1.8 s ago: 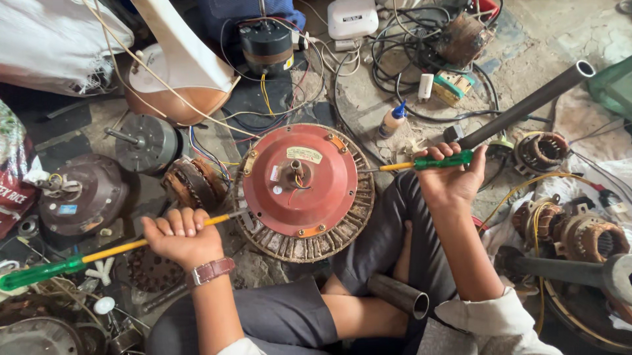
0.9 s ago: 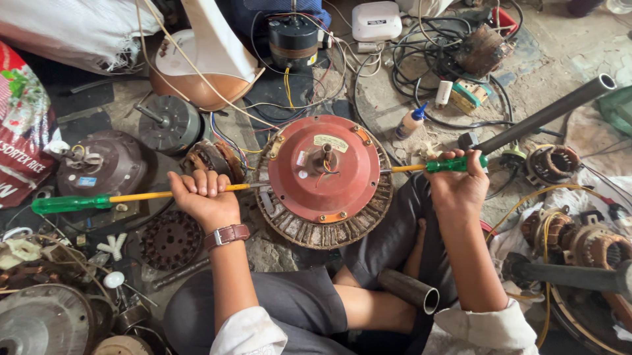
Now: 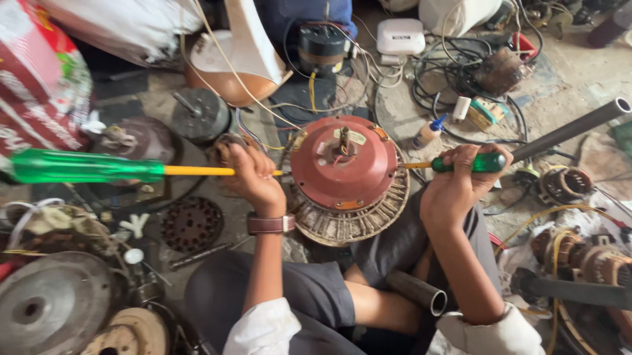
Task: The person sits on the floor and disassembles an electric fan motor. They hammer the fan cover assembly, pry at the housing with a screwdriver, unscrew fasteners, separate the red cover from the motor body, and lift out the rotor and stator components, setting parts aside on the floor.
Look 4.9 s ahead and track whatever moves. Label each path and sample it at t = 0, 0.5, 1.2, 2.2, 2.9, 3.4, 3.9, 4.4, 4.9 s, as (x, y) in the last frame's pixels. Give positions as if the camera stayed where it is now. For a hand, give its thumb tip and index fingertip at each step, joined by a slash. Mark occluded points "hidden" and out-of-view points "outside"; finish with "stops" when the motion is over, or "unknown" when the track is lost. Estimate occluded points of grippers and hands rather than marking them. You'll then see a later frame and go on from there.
long green-handled screwdriver: (173, 171) (154, 190) (183, 255) (183, 272) (116, 172) (171, 250) (190, 154) (176, 180) (225, 189)
short green-handled screwdriver: (442, 165) (454, 144) (443, 136) (410, 105) (429, 182) (418, 115) (407, 104) (469, 162) (413, 160)
left hand: (231, 148)/(249, 171) (195, 166)/(222, 187) (210, 224)/(241, 235) (219, 233)/(251, 242) (168, 152)/(194, 173) (195, 220)/(223, 226) (236, 149)/(259, 168) (200, 194)/(202, 192) (248, 204)/(244, 202)
right hand: (470, 148)/(484, 151) (494, 123)/(493, 126) (484, 108)/(474, 114) (421, 72)/(421, 78) (470, 168)/(461, 173) (444, 86)/(440, 94) (409, 76)/(416, 71) (455, 142)/(470, 123) (341, 121)/(338, 133)

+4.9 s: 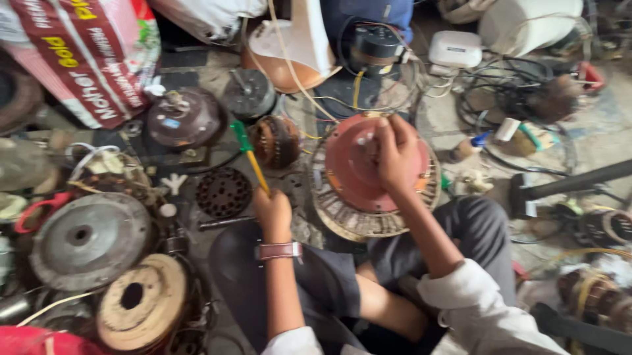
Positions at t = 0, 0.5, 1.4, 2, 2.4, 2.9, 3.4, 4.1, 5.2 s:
long green-handled screwdriver: (257, 170) (267, 184) (290, 202) stops
red fan cover with copper-wound stator: (375, 163) (438, 145) (414, 254) (303, 255) (258, 251) (255, 259) (234, 271) (237, 226) (213, 246)
left hand: (275, 188)/(271, 185) (286, 195)/(275, 194) (346, 249)/(366, 235) (252, 291)/(248, 263) (227, 274)/(213, 259) (207, 281)/(198, 263) (191, 288)/(185, 272) (229, 243)/(212, 235) (194, 246)/(184, 228)
right hand: (380, 122)/(375, 134) (575, 113)/(538, 118) (460, 278)/(434, 254) (379, 246)/(371, 227) (279, 266)/(277, 239) (310, 263)/(299, 243) (281, 280)/(276, 236) (235, 285)/(263, 190) (275, 255)/(275, 205)

